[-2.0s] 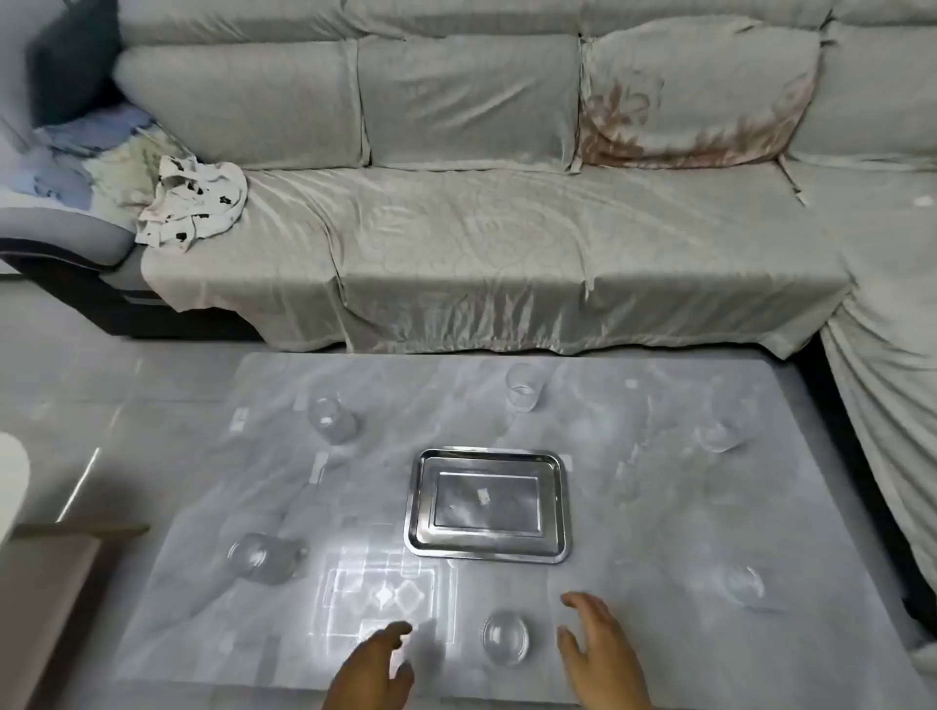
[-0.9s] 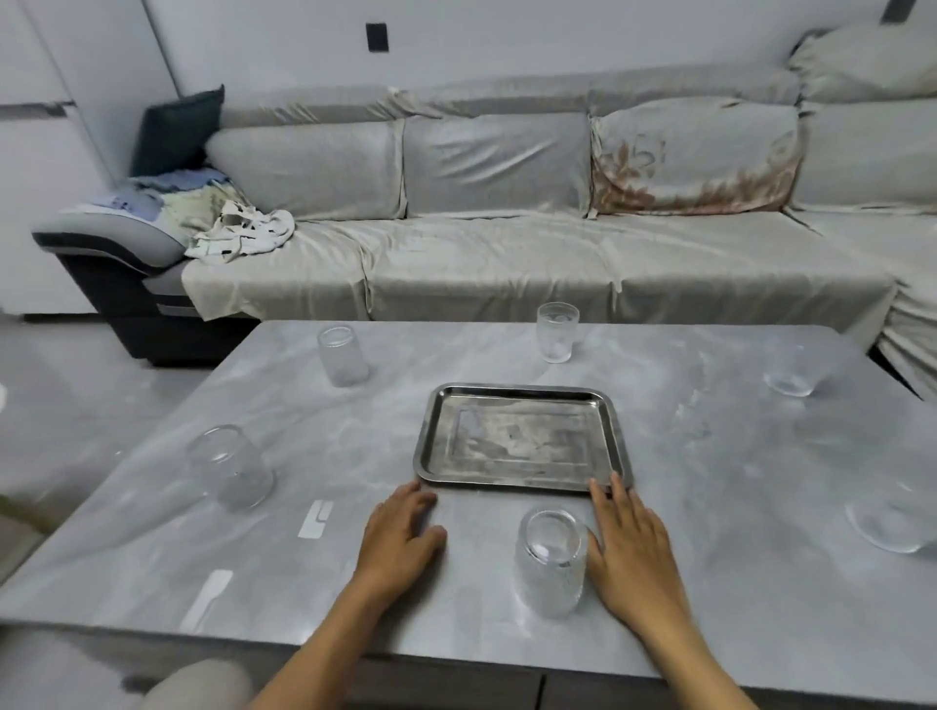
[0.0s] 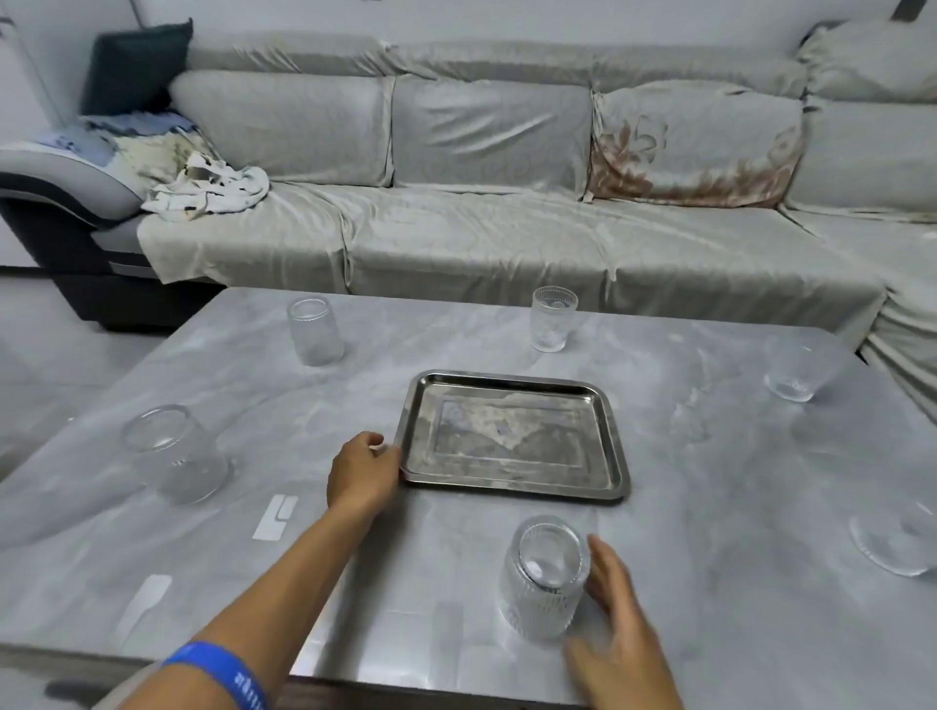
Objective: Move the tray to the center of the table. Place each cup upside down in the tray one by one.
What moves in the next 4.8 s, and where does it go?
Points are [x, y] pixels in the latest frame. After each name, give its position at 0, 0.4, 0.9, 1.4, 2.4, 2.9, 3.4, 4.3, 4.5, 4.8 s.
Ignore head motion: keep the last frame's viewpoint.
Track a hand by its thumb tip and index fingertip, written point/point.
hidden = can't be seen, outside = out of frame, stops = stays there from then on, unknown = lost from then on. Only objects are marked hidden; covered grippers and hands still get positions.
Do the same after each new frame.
clear ribbed glass cup: [545, 577] [513, 449] [442, 374] stops
clear ribbed glass cup: [176, 455] [176, 455] [176, 455] [176, 455] [176, 455] [176, 455] [176, 455] [490, 412] [530, 388] [513, 392]
left hand: [394, 446]/[383, 440] [399, 450]/[396, 453] [404, 448]/[398, 450] [401, 444]/[399, 441] [406, 443]/[410, 442] [404, 446]/[410, 441] [385, 417]/[381, 411] [502, 446]/[482, 365] [428, 414]/[408, 389] [410, 437]/[407, 423]
right hand: [565, 637]/[573, 538] [478, 488]/[524, 442] [422, 391]/[461, 365] [421, 398]/[462, 368] [530, 498]/[534, 488] [438, 449]/[457, 420] [436, 455]/[457, 427] [456, 459]/[497, 387] [491, 420]/[535, 378] [483, 417]/[531, 377]

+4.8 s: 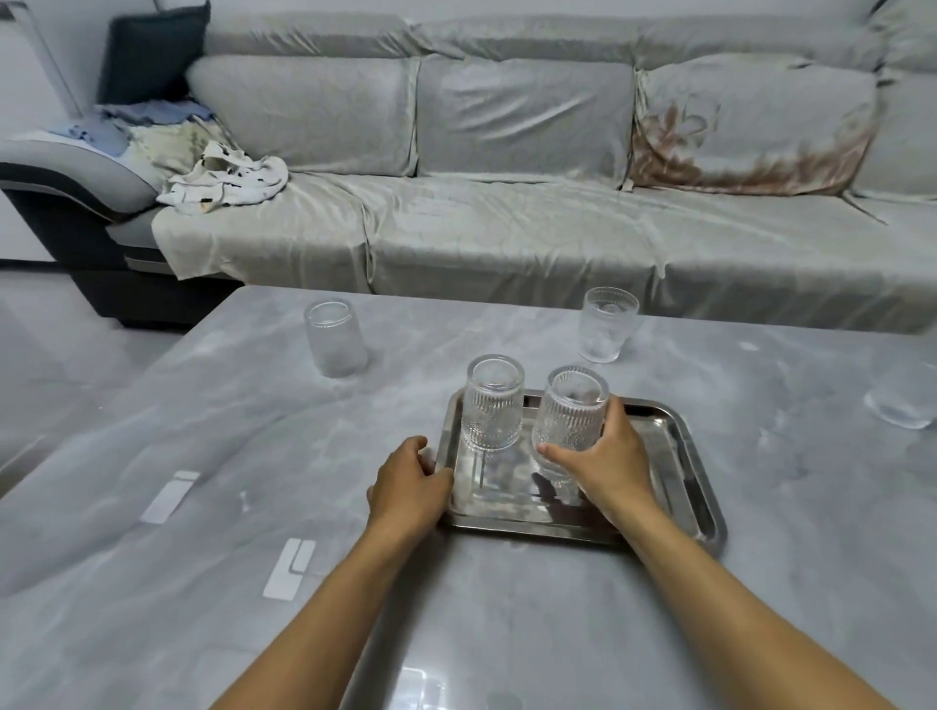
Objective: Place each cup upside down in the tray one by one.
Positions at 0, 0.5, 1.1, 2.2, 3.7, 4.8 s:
clear ribbed glass cup: [335, 338] [335, 338] [335, 338] [583, 421] [625, 414] [625, 414]
left hand: [447, 471]/[443, 453] [444, 468]/[456, 464] [382, 412]/[368, 390] [640, 460]/[590, 357] [443, 464]/[452, 439] [631, 533]/[625, 472]
right hand: [535, 448]/[590, 398] [524, 439]/[578, 400] [492, 543]/[495, 486] [558, 463]/[591, 372] [614, 450]/[656, 411] outside

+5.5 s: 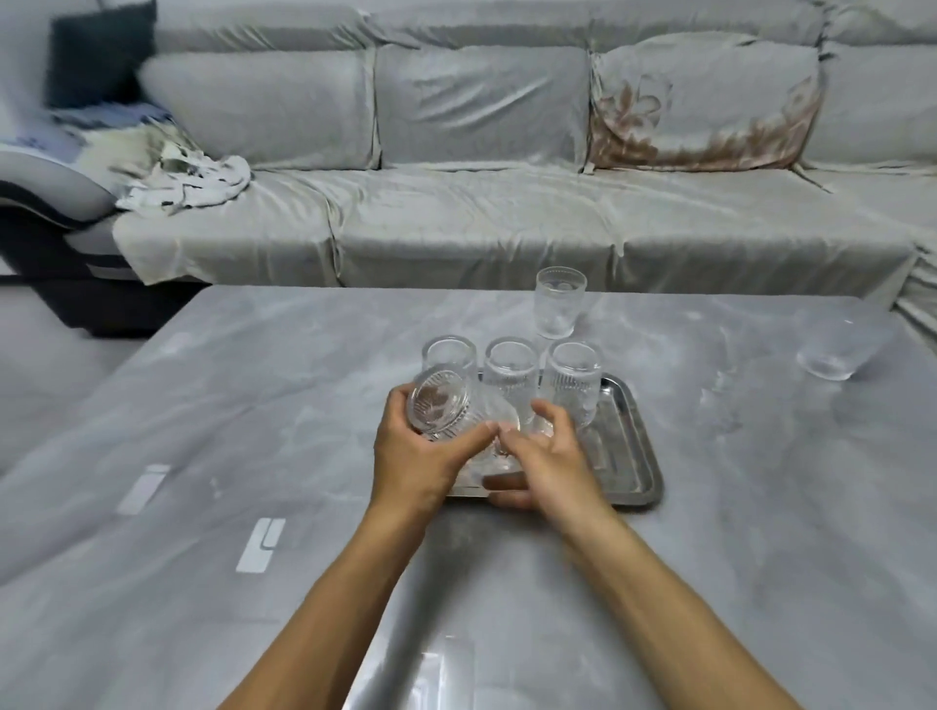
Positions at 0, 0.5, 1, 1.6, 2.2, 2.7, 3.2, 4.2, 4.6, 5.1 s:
clear ribbed glass cup: [463, 411] [444, 426] stops
clear ribbed glass cup: [558, 302] [558, 302] [558, 302] [556, 301] [513, 294] [522, 400] [515, 434] stops
clear ribbed glass cup: [842, 344] [842, 344] [842, 344] [842, 344] [842, 344] [842, 344] [842, 344] [842, 344] [846, 348] [797, 368]
left hand: [493, 429]/[442, 393] [476, 436]/[431, 394] [446, 369]/[435, 344] [399, 350]/[399, 333] [483, 342]/[448, 299] [557, 425]/[524, 343] [453, 426]/[452, 395] [661, 419]/[644, 332] [655, 442]/[648, 361] [659, 423]/[647, 349]
right hand: [502, 432]/[524, 402] [511, 474]/[521, 419] [566, 362]/[572, 333] [572, 310]/[566, 314] [561, 378]/[546, 317] [512, 441]/[543, 362] [491, 460]/[535, 386] [760, 372]/[784, 332] [844, 379]/[843, 360] [789, 378]/[789, 367]

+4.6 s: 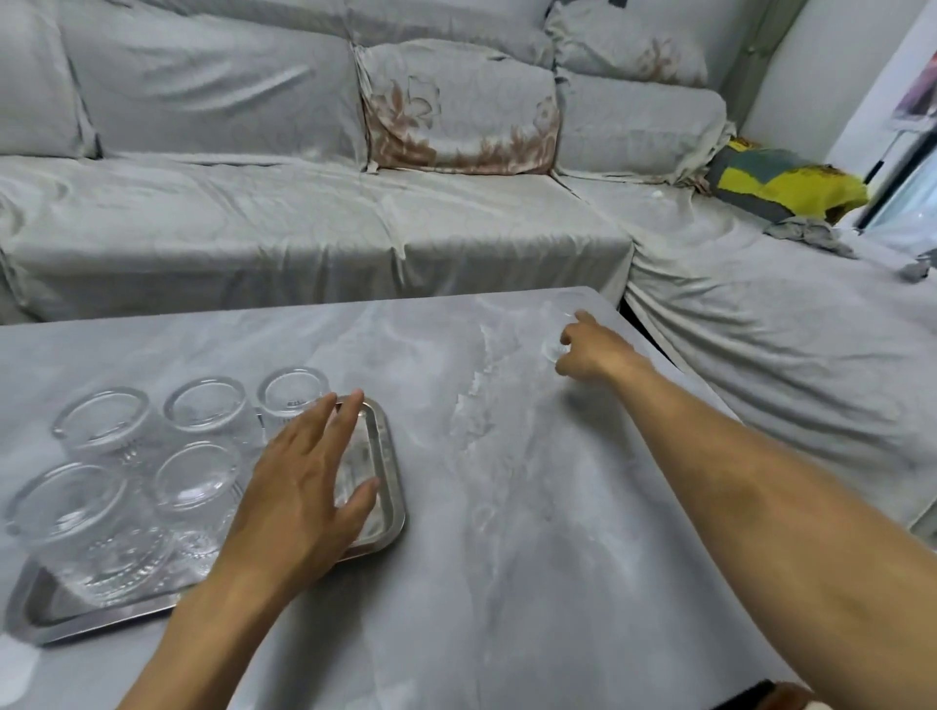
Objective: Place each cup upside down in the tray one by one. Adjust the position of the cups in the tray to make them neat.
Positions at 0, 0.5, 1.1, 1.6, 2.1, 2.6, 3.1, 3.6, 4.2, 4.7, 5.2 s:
clear ribbed glass cup: [88, 530] [88, 530] [88, 530] [88, 530] [88, 530] [56, 542] [18, 553] outside stops
clear ribbed glass cup: [572, 337] [531, 363] [150, 480] [150, 490] [315, 460] [296, 486] [289, 489] [276, 496] stops
left hand: [375, 480]/[358, 389] [365, 463]/[346, 378] [157, 534]/[60, 430] [183, 551]/[101, 413] [28, 579]/[19, 504] [65, 590]/[58, 536] [56, 602]/[63, 546] outside/[70, 467] outside/[29, 424] [181, 456]/[197, 405] [55, 448]/[72, 397]
right hand: [565, 368]/[566, 349] [517, 376]/[517, 365] [217, 520]/[189, 511] [144, 576]/[184, 436] [289, 518]/[336, 440] [277, 535]/[333, 463] [267, 548]/[330, 444] [358, 501]/[341, 430] [333, 458]/[326, 400] [212, 434]/[226, 391] [297, 409]/[309, 378]

